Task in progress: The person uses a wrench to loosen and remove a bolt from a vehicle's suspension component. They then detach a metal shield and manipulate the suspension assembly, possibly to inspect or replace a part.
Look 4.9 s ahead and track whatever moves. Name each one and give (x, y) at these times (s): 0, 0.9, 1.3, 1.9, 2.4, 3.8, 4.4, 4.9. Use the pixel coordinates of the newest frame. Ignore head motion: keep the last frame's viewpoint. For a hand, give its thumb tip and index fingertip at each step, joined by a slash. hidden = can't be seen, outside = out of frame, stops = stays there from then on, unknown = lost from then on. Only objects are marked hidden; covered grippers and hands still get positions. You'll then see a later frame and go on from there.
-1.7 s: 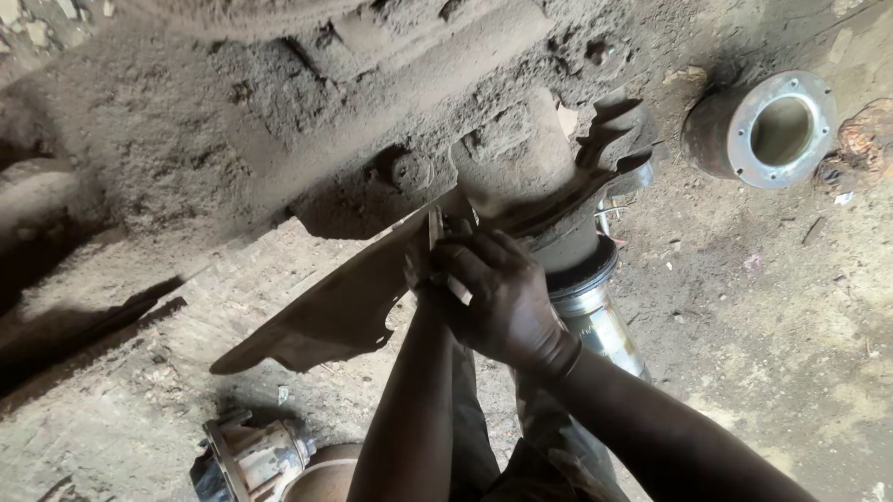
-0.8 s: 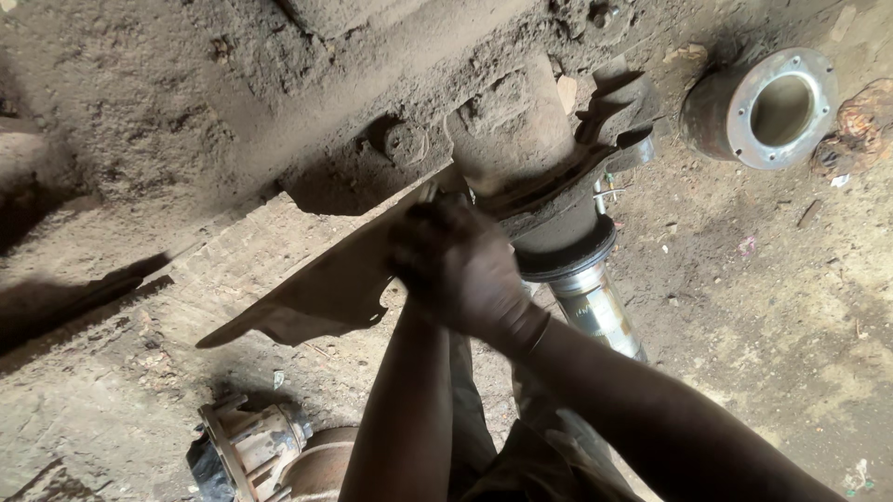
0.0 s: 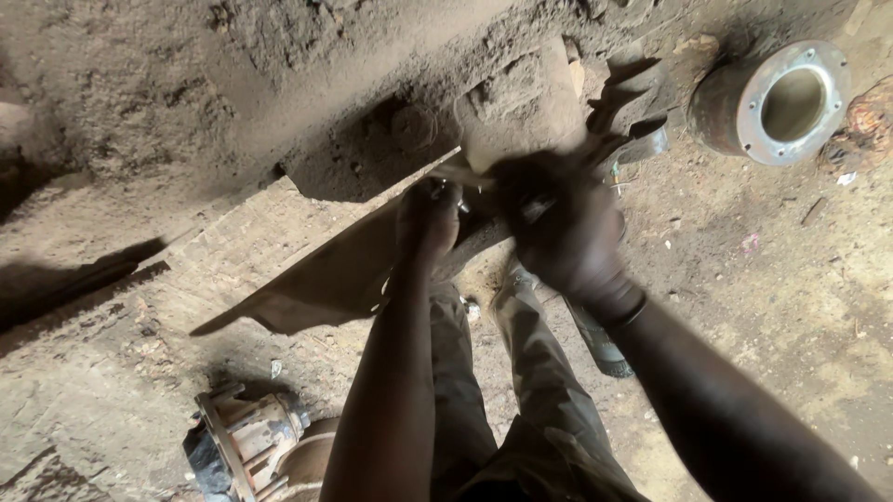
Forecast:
L-shaped steel socket wrench: (474, 180) (514, 150) (508, 152) (469, 176) (513, 142) (500, 151) (445, 181) (511, 156)
left hand: (450, 185)/(451, 204) (459, 193)/(457, 212) (458, 189)/(458, 205) (457, 187)/(460, 207) (458, 183)/(455, 204) (459, 186)/(455, 208) (464, 217)/(457, 220) (459, 210)/(457, 214)
right hand: (494, 183)/(492, 179) (580, 120)/(568, 114) (551, 127)/(545, 130) (476, 173)/(475, 170) (568, 103)/(558, 108) (545, 121)/(540, 115) (445, 206)/(438, 191) (568, 128)/(565, 126)

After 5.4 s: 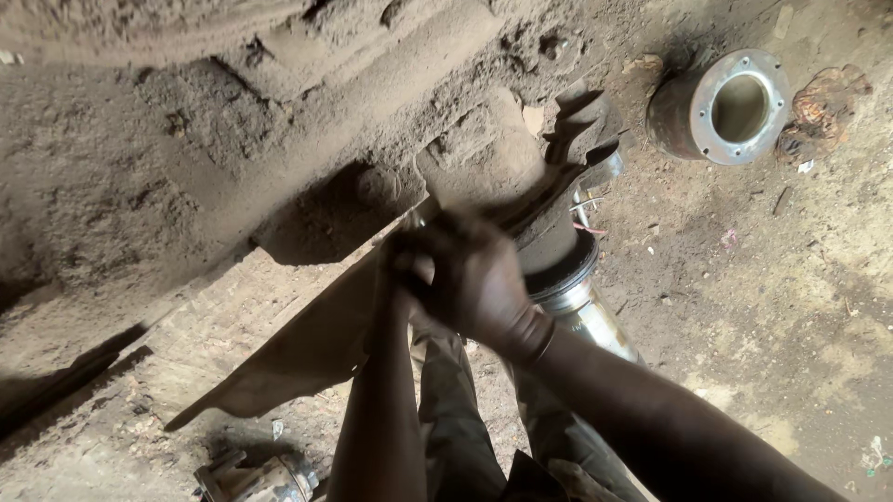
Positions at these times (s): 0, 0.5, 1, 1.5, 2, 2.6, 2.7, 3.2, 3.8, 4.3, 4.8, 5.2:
L-shaped steel socket wrench: (414, 226) (472, 183) (433, 206) (459, 190) (414, 228) (411, 228) (434, 210) (415, 227) (403, 230) (466, 186) (469, 181) (397, 241)
left hand: (440, 244)/(436, 250) (433, 242)/(429, 244) (427, 239)/(430, 244) (428, 223)/(431, 240) (434, 242)/(435, 248) (426, 240)/(427, 245) (426, 241)/(430, 245) (416, 233)/(430, 234) (430, 250)/(433, 253) (431, 249)/(431, 252) (425, 248)/(424, 251) (406, 222)/(419, 231)
right hand: (392, 255)/(397, 247) (518, 148)/(509, 147) (452, 210)/(449, 199) (492, 161)/(488, 155) (411, 244)/(409, 230) (423, 257)/(418, 238) (454, 227)/(448, 202) (415, 251)/(416, 237) (394, 268)/(398, 251) (514, 147)/(506, 143) (509, 161)/(513, 138) (381, 291)/(388, 265)

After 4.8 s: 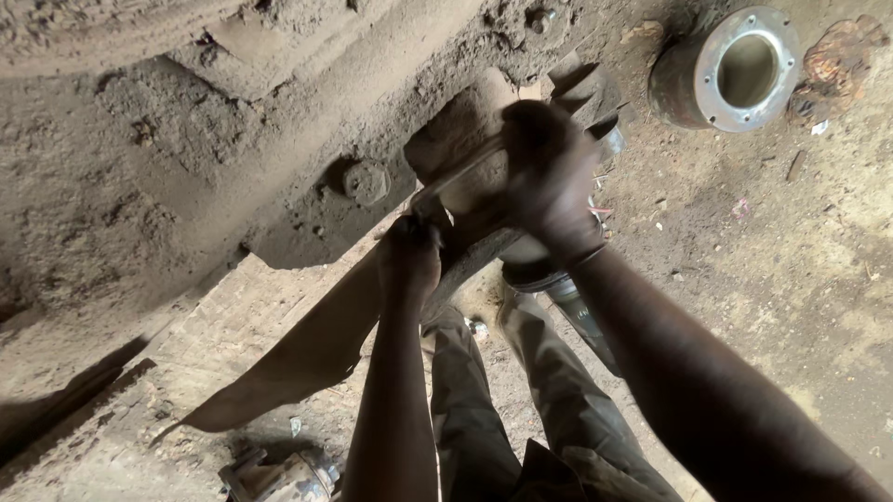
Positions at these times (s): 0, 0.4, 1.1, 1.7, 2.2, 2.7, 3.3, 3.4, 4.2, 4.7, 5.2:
L-shaped steel socket wrench: (465, 165) (394, 233) (395, 227) (437, 193) (471, 166) (401, 225) (390, 233) (406, 219) (451, 181) (456, 179) (467, 163)
left hand: (427, 237)/(426, 240) (406, 212)/(420, 220) (431, 230)/(437, 230) (432, 221)/(432, 234) (429, 239)/(429, 237) (437, 231)/(438, 237) (418, 223)/(406, 237) (415, 220)/(408, 235) (430, 218)/(425, 228) (422, 237)/(428, 236) (424, 217)/(423, 234)
right hand: (503, 140)/(504, 115) (376, 286)/(380, 258) (382, 276)/(389, 245) (462, 194)/(457, 167) (518, 125)/(510, 121) (400, 289)/(397, 244) (376, 290)/(372, 266) (404, 257)/(401, 234) (485, 186)/(472, 164) (480, 171)/(478, 145) (504, 129)/(497, 119)

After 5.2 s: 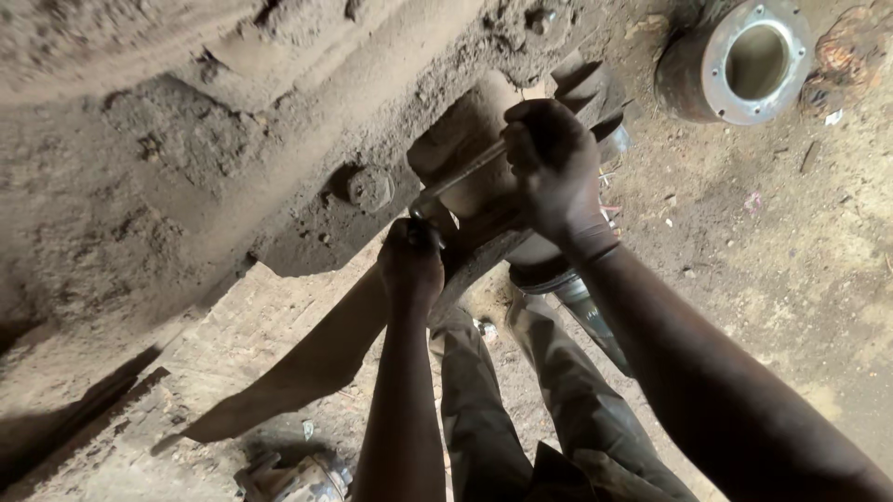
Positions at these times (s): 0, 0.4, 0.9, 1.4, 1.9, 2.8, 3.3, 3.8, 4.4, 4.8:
L-shaped steel socket wrench: (469, 167) (529, 243) (274, 162) (225, 142) stops
curved sheet-metal dust shield: (313, 360) (313, 360) (313, 360) (351, 320) (352, 316) (311, 317) (309, 315) (310, 310) (312, 305) (310, 301)
left hand: (427, 222)/(427, 239) (445, 259)/(446, 256) (389, 359)/(388, 354) (213, 400)/(279, 391) (196, 386)/(257, 379) (212, 357)/(228, 351) (200, 353)/(233, 367) (221, 351)/(243, 367) (204, 354)/(239, 365) (229, 357)/(246, 360)
right hand: (504, 134)/(497, 124) (605, 261)/(588, 241) (398, 210)/(372, 183) (445, 188)/(434, 142) (441, 250)/(450, 246) (429, 244)/(435, 240) (426, 238)/(432, 234) (421, 238)/(432, 236) (426, 234)/(433, 232) (434, 249)/(435, 239)

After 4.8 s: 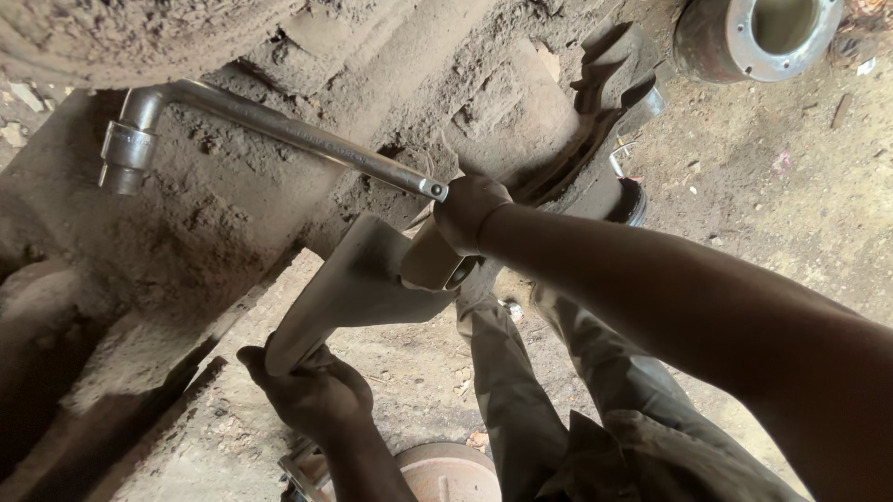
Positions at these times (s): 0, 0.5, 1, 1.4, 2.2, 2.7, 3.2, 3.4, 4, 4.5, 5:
curved sheet-metal dust shield: (359, 283) (354, 275) (357, 249) (363, 234) (375, 218) (396, 210) (394, 210) (401, 211) (427, 201) (423, 204) (454, 204)
left hand: (275, 348)/(291, 350) (274, 391)/(325, 350) (281, 362)/(312, 342) (287, 363)/(305, 339) (293, 364)/(317, 337) (300, 365)/(323, 329) (300, 365)/(325, 334) (299, 360)/(330, 340) (307, 353)/(335, 332) (298, 354)/(327, 333) (324, 351)/(333, 334)
right hand: (463, 231)/(464, 222) (459, 222)/(461, 215) (457, 210)/(460, 204) (459, 210)/(466, 205) unknown

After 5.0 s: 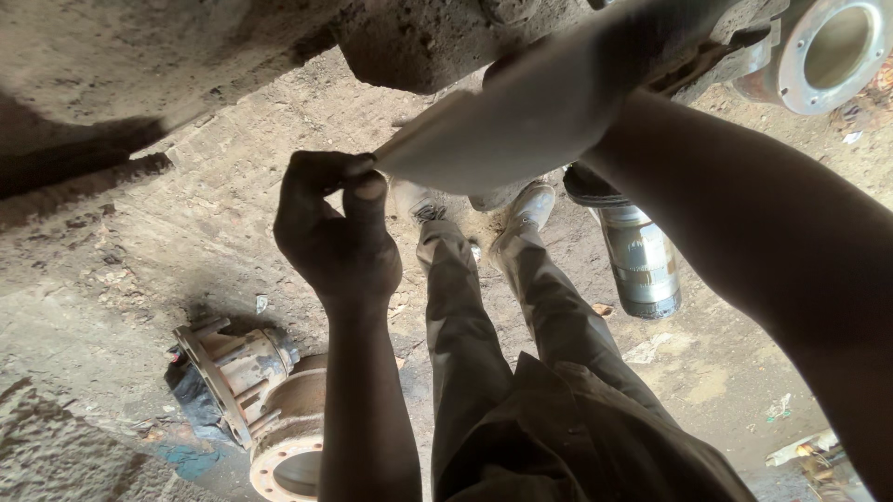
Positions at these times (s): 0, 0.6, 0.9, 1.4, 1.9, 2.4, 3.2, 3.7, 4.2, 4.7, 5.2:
curved sheet-metal dust shield: (523, 114) (412, 149) (374, 223) (400, 266) (398, 249) (403, 251) (406, 247) stops
left hand: (373, 177)/(367, 173) (299, 250)/(310, 259) (325, 291)/(329, 303) (380, 325)/(374, 346) (379, 321)/(373, 338) (380, 318)/(373, 334) (383, 311)/(378, 327) stops

